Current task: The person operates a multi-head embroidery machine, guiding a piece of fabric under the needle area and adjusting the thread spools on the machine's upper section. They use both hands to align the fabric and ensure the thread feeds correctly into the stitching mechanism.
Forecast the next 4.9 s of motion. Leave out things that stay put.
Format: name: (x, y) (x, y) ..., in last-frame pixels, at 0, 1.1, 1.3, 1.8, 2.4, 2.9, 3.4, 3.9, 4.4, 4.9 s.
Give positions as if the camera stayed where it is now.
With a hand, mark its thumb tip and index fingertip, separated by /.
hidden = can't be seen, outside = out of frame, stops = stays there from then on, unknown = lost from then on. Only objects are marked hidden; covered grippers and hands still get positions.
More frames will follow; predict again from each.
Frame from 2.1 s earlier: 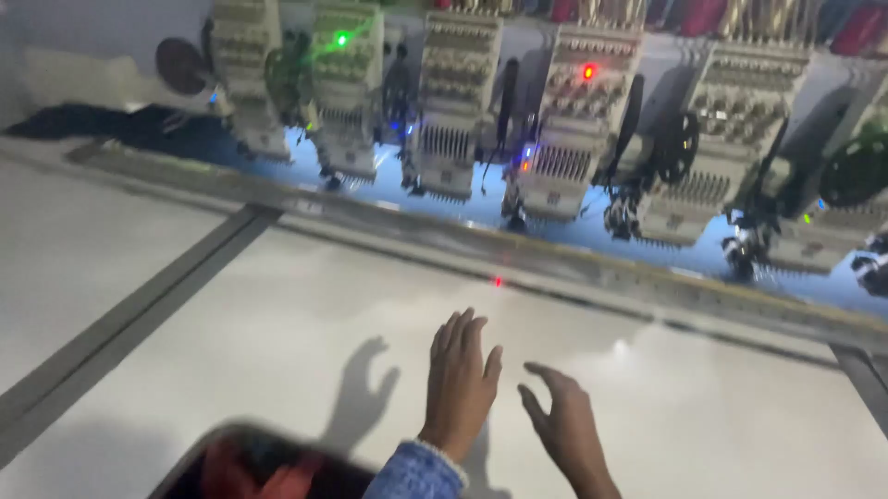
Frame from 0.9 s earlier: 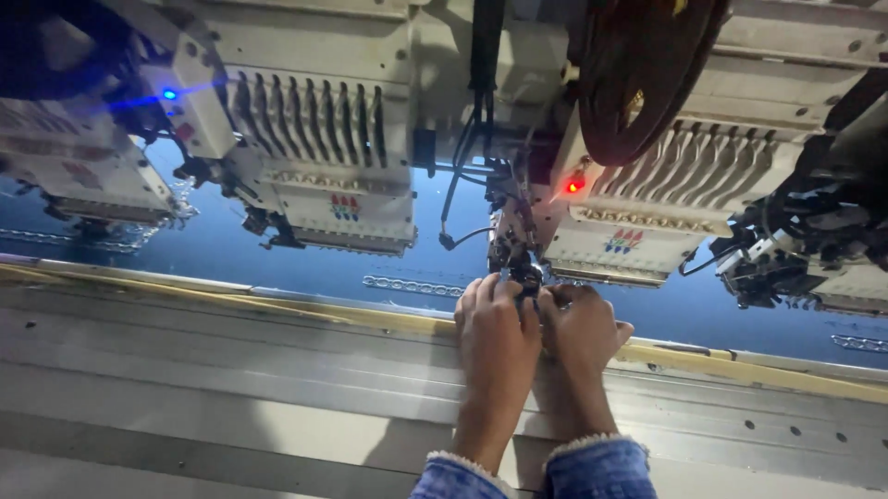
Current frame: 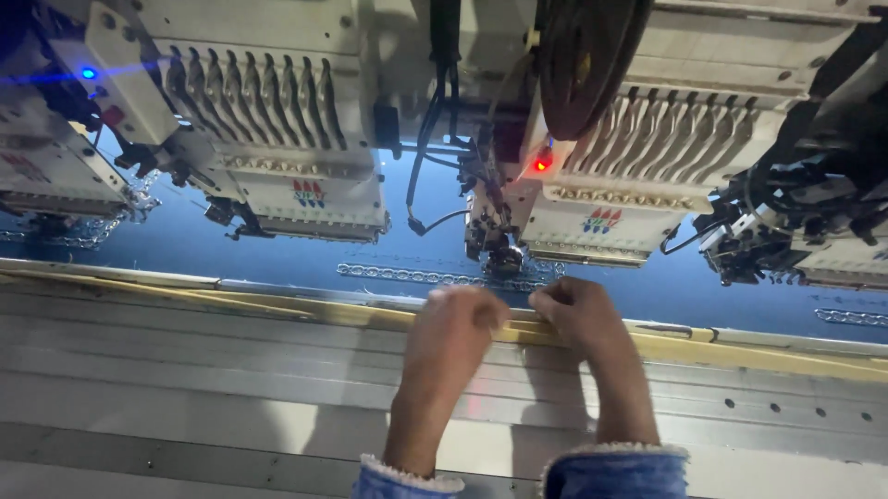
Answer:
thin embroidery thread: (519, 305) (533, 316) (536, 306) (499, 325) (523, 288) (520, 286) (524, 277) (524, 275) (529, 307) (498, 316)
left hand: (494, 325)/(509, 324) (520, 297)/(531, 295) (529, 283)/(532, 279) (506, 306)/(519, 305) (513, 285)/(512, 297) (503, 270)/(516, 270) (507, 278)/(518, 260) (508, 279)/(517, 259) (544, 284)/(551, 285) (483, 278)/(500, 282)
right hand: (529, 299)/(533, 300) (545, 330)/(540, 327) (562, 353)/(535, 334) (505, 330)/(494, 336) (531, 298)/(528, 299) (525, 286)/(531, 287) (528, 280)/(534, 281) (528, 278)/(534, 279) (525, 342)/(512, 345) (518, 318)/(517, 321)

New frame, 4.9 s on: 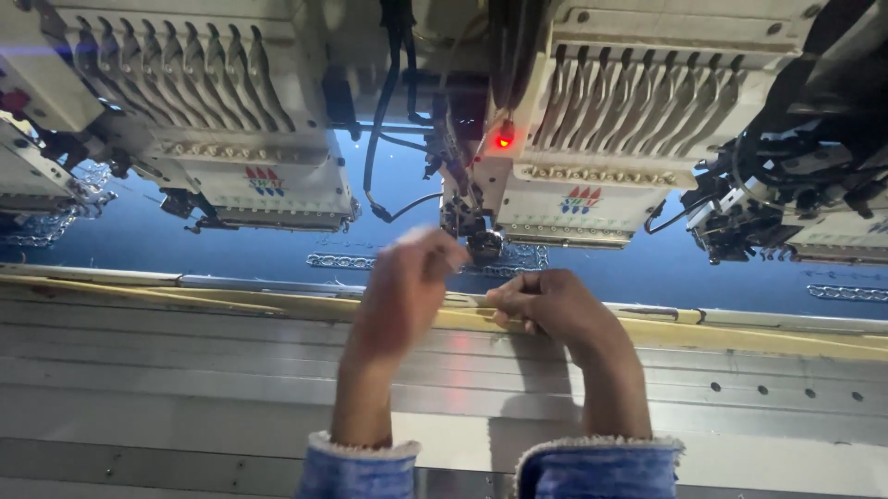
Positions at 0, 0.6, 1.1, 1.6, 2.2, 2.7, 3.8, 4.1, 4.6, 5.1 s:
thin embroidery thread: (475, 298) (508, 291) (508, 275) (495, 300) (489, 271) (500, 265) (503, 257) stops
left hand: (452, 259)/(470, 263) (489, 297)/(503, 308) (478, 282)/(493, 289) (497, 282)/(501, 276) (479, 271)/(482, 262) (495, 248)/(499, 295) (468, 245)/(478, 261) (478, 256)/(487, 256) (479, 262)/(490, 245) (477, 262)/(487, 244)
right hand: (494, 300)/(495, 302) (509, 263)/(507, 266) (521, 276)/(514, 270) (496, 326)/(502, 230) (505, 273)/(497, 271) (510, 267)/(506, 271) (512, 260)/(516, 259) stops

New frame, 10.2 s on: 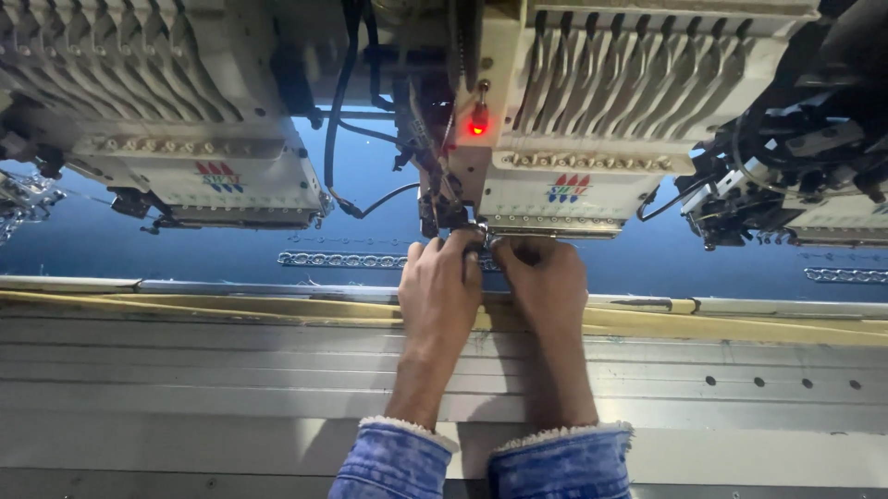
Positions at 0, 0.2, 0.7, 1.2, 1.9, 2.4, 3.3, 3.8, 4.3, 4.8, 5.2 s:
thin embroidery thread: (491, 245) (485, 279) (477, 315) (466, 293) (489, 288) (476, 318) (453, 288) (466, 291) (463, 290) (463, 295) (484, 252)
left hand: (471, 257)/(480, 241) (476, 237)/(491, 245) (472, 363)/(488, 362) (448, 303)/(458, 304) (465, 304)/(487, 301) (480, 305)/(480, 304) (431, 266)/(439, 276) (451, 271)/(464, 303) (452, 282)/(462, 289) (444, 275)/(456, 295) (428, 252)/(440, 289)
right hand: (502, 247)/(500, 257) (494, 314)/(485, 316) (484, 271)/(481, 279) (486, 266)/(486, 264) (499, 282)/(496, 281) (476, 338)/(482, 238) (467, 286)/(464, 279) (475, 290)/(476, 283) (466, 290)/(468, 283) (455, 297)/(456, 284) (490, 251)/(502, 249)

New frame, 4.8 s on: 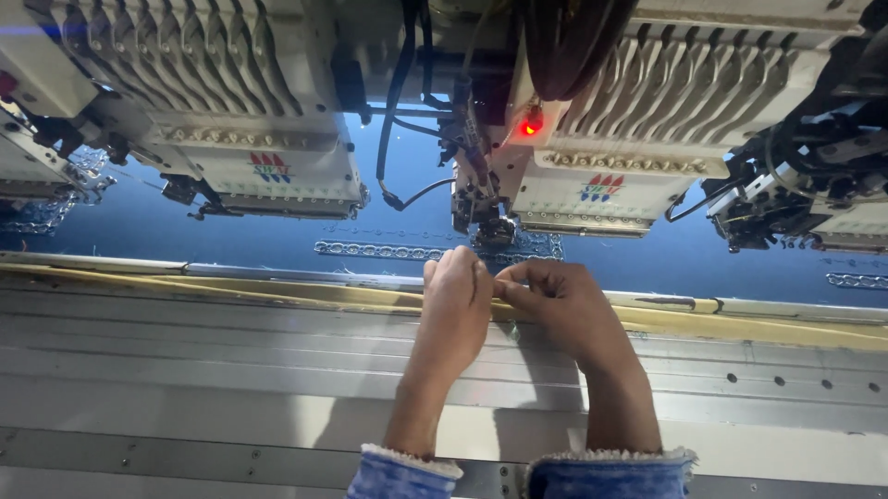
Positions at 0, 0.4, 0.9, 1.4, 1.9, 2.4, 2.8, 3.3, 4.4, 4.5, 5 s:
thin embroidery thread: (495, 284) (511, 245) (518, 240) (517, 240) (518, 240) (523, 236) (523, 238) (521, 235) (519, 237) (514, 243) (490, 252)
left hand: (477, 265)/(487, 284) (463, 242)/(472, 279) (473, 242)/(477, 272) (477, 246)/(480, 273) (478, 248)/(480, 273) (489, 259)/(499, 248) (504, 245)/(511, 233) (509, 237)/(513, 242) (441, 245)/(442, 238) (454, 243)/(457, 236) (474, 270)/(475, 260)
right hand: (490, 285)/(489, 273) (518, 244)/(528, 242) (527, 238)/(533, 242) (528, 240)/(535, 239) (527, 239)/(534, 240) (530, 231)/(538, 236) (531, 237)/(538, 239) (532, 236)/(539, 240) (544, 254)/(534, 244) stops

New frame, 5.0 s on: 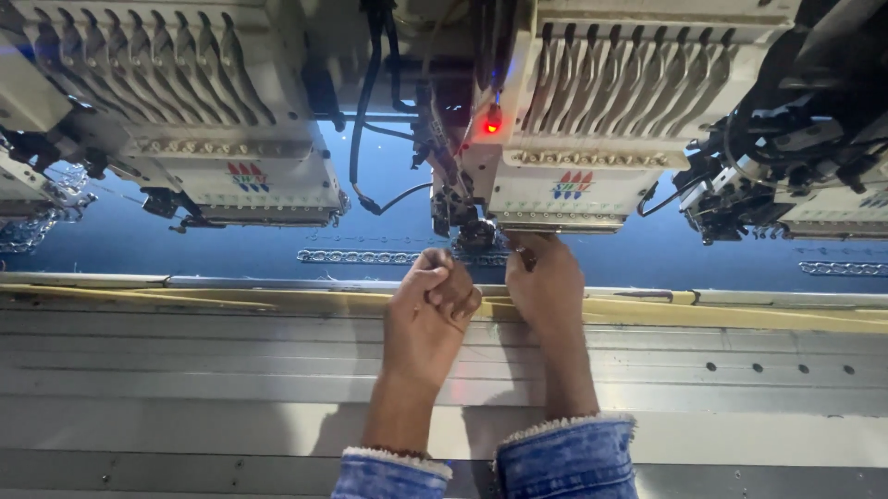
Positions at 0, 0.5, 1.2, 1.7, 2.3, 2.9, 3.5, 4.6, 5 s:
thin embroidery thread: (465, 254) (489, 282) (488, 274) (485, 279) (481, 252) (516, 246) (490, 217) (502, 245) (501, 247)
left hand: (446, 271)/(447, 262) (474, 354)/(493, 340) (457, 342)/(467, 333) (458, 348)/(464, 344) (408, 338)/(397, 381) (471, 404)/(415, 416) (454, 381)/(421, 394) (441, 349)/(418, 368) (456, 311)/(436, 348)
right hand: (518, 255)/(507, 244) (513, 252)/(494, 239) (523, 251)/(513, 226) (494, 261)/(481, 238) (494, 259)/(496, 241) (526, 248)/(532, 261) (502, 214)/(510, 236) (514, 260)/(499, 235) (520, 264)/(498, 243)

